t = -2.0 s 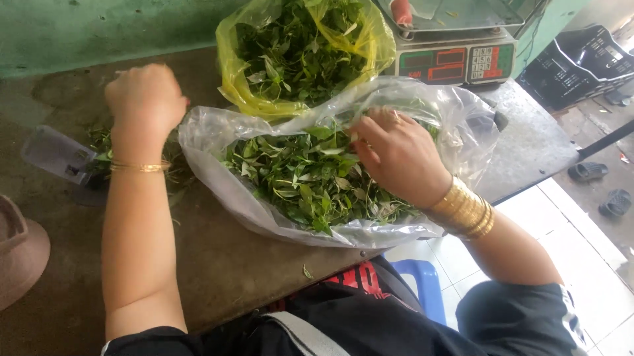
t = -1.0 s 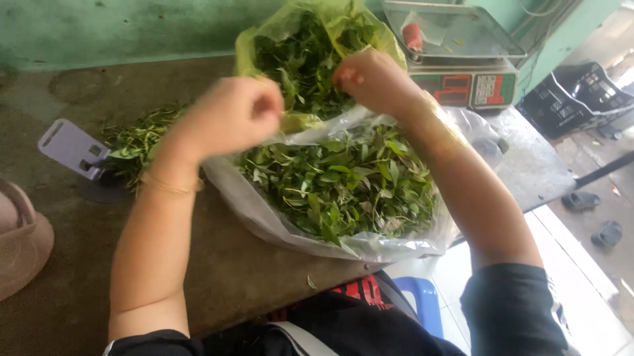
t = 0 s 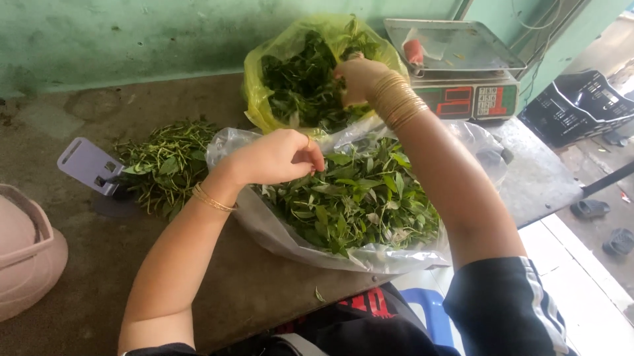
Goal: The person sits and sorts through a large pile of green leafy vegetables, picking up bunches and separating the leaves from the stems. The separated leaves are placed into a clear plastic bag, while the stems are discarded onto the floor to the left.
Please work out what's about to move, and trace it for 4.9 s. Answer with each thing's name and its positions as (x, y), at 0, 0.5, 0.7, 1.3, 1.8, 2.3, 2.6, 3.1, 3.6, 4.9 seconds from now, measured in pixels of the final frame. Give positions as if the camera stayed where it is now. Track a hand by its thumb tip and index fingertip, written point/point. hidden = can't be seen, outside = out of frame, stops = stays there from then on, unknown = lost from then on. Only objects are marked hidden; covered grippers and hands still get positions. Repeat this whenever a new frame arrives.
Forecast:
bunch of leafy green sprigs: (342, 77) (318, 97) (338, 59) (380, 27) (392, 179) (380, 197) (372, 193) (383, 187) (366, 185) hidden
left hand: (308, 167)/(322, 171) (338, 197)/(339, 190) (339, 187)/(340, 189) (190, 104)/(191, 105) (318, 143)/(325, 141) (361, 212)/(370, 181) (329, 180)/(338, 182) (355, 201)/(351, 191) (359, 181)/(362, 174) (378, 192)/(377, 180)
right hand: (344, 103)/(332, 78) (321, 106)/(327, 111) (344, 78)/(338, 77) (373, 48)/(370, 45) (404, 186)/(384, 166) (377, 213)/(381, 181) (399, 195)/(397, 189) (400, 189)/(400, 181) (370, 191)/(371, 174) (389, 180)/(383, 180)

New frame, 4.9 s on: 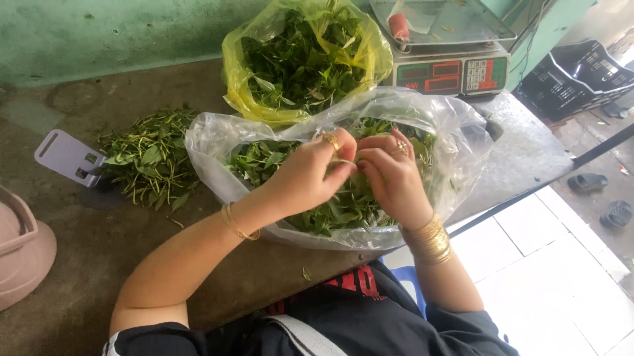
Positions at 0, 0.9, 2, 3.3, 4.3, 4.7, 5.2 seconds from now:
left hand: (352, 171)/(349, 159) (311, 147)/(318, 142) (338, 167)/(336, 167) (337, 174)/(342, 152) (319, 163)/(322, 154) (313, 149)/(316, 157) (325, 149)/(341, 115)
right hand: (366, 160)/(360, 161) (360, 159)/(353, 134) (347, 166)/(341, 154) (348, 175)/(352, 169) (358, 167)/(363, 168) (363, 156)/(360, 150) (355, 151)/(357, 150)

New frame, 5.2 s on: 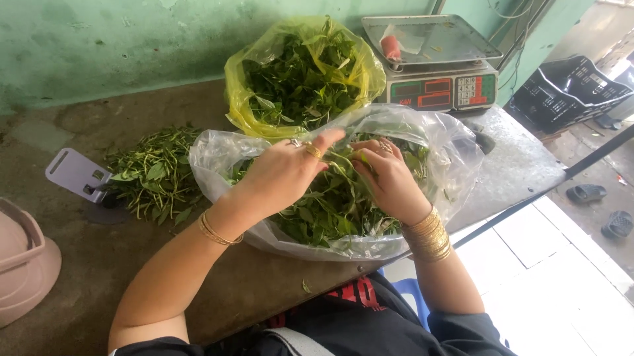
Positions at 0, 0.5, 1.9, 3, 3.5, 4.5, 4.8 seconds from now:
left hand: (323, 163)/(338, 132) (326, 166)/(314, 166) (316, 180)/(315, 184) (186, 133)/(180, 123) (312, 153)/(312, 154) (311, 135)/(314, 138) (333, 152)/(336, 156)
right hand: (352, 165)/(354, 164) (342, 170)/(338, 161) (330, 182)/(325, 176) (361, 198)/(359, 197) (341, 178)/(340, 173) (342, 176)/(336, 172) (333, 174)/(334, 166)

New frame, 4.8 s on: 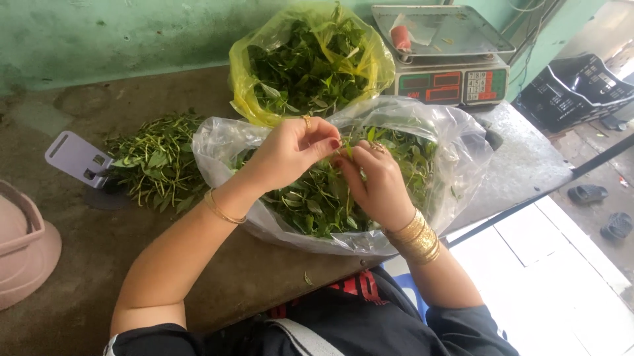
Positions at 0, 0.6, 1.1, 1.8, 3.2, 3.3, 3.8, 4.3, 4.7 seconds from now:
bunch of leafy green sprigs: hidden hidden hidden hidden hidden hidden (320, 79) (316, 32) (315, 41)
left hand: (340, 142)/(343, 146) (341, 144)/(350, 149) (335, 150)/(341, 151) (201, 112)/(177, 107) (233, 82)/(241, 86) (197, 96)/(194, 105) (267, 147)/(270, 151) (241, 111)/(250, 112) (237, 102)/(245, 100)
right hand: (338, 165)/(339, 157) (340, 164)/(333, 143) (351, 158)/(349, 152) (356, 178)/(350, 175) (312, 170)/(319, 177) (310, 184)/(320, 184) (318, 102)/(319, 80) (340, 16)/(335, 17) (339, 26)/(335, 27)

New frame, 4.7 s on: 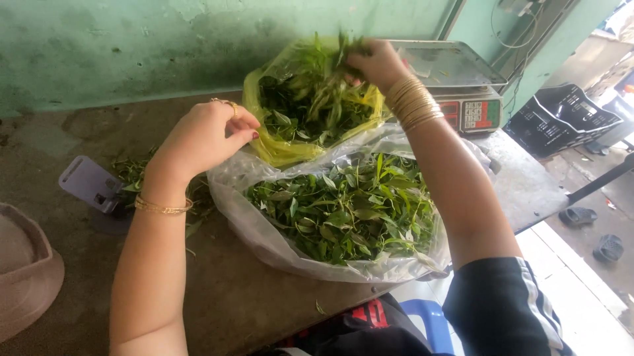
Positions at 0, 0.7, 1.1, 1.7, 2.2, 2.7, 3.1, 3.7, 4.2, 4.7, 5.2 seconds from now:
bunch of leafy green sprigs: (325, 75) (327, 98) (347, 162) (359, 174) (372, 178) (375, 176) (400, 157) (371, 170) (396, 168) (360, 173) hidden
left hand: (253, 133)/(260, 131) (340, 141)/(324, 124) (313, 160)/(311, 163) (341, 178)/(333, 192) (334, 187)/(327, 203) (369, 196)/(356, 174) (311, 179)/(290, 198) (354, 182)/(348, 168) (298, 197)/(282, 196) (345, 167)/(342, 193) (338, 171)/(329, 193)
right hand: (348, 62)/(344, 62) (351, 106)/(346, 111) (377, 166)/(373, 162) (386, 169)/(375, 165) (408, 180)/(409, 176) (396, 179)/(392, 176) (455, 141)/(458, 147) (385, 174)/(386, 173) (414, 163)/(415, 167) (364, 169)/(370, 169) (343, 159)/(342, 161)

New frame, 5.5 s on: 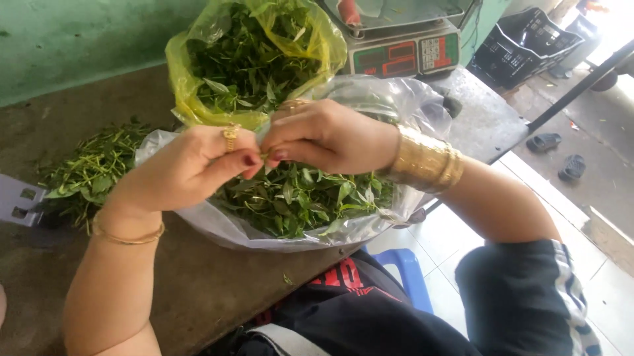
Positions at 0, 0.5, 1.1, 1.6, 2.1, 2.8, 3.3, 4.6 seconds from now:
left hand: (254, 159)/(249, 178) (98, 119)/(86, 130) (315, 178)/(312, 171) (312, 179)/(311, 169) (308, 174)/(312, 159) (274, 151)/(287, 140) (59, 123)/(73, 119) (260, 98)/(225, 93)
right hand: (273, 157)/(265, 161) (289, 151)/(266, 118) (326, 187)/(329, 168) (330, 181)/(329, 168) (319, 179)/(324, 163) (330, 151)/(320, 147) (365, 149)/(348, 130) (369, 195)/(368, 191)

